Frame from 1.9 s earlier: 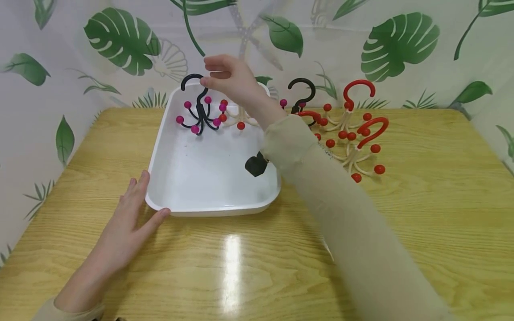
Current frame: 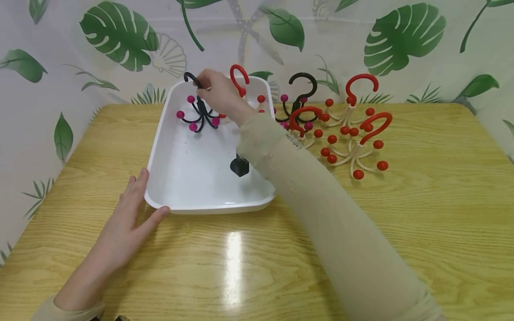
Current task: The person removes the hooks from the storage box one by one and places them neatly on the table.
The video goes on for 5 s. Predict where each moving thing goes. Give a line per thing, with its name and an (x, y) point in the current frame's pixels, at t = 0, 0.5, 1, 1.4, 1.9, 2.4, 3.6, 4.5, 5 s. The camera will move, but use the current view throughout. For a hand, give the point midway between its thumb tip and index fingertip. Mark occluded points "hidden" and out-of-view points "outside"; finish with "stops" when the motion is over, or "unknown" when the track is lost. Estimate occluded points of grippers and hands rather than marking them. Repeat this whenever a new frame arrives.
black hook with magenta ball tips: (201, 106) (196, 112) (192, 108) (193, 107) (217, 124) (250, 134) (320, 166) (323, 172) (317, 174)
right hand: (209, 95) (210, 96) (204, 88) (206, 83) (228, 93) (266, 101) (336, 135) (340, 144) (333, 148)

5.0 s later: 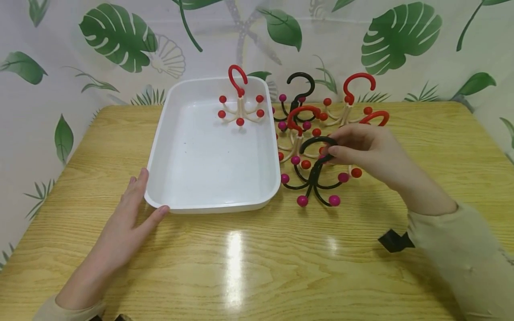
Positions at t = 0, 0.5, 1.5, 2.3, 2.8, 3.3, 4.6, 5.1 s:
right hand: (331, 147) (328, 148) (330, 146) (329, 112) (295, 67) (252, 56) (239, 63) (244, 73)

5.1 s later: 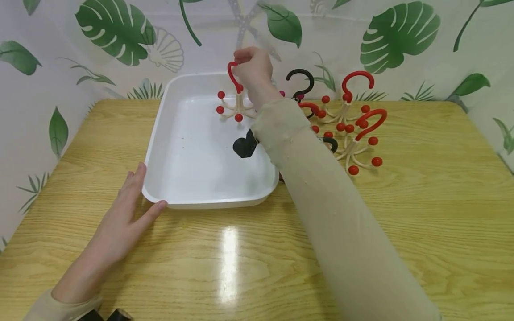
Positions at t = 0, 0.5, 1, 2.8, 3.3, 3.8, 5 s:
red and cream hook with red ball tips: (239, 96) (235, 99) (217, 98) hidden hidden (375, 164) (369, 175)
right hand: (243, 69) (241, 76) (222, 71) unknown

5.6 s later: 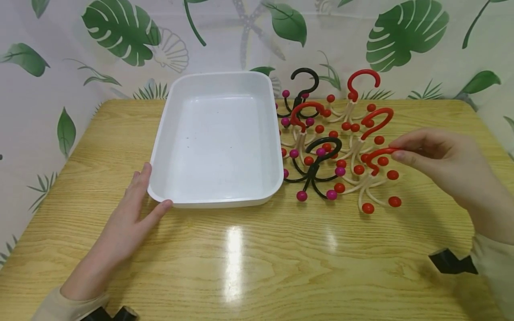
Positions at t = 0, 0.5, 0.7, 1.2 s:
right hand: (388, 151) (402, 143) (409, 141) unknown

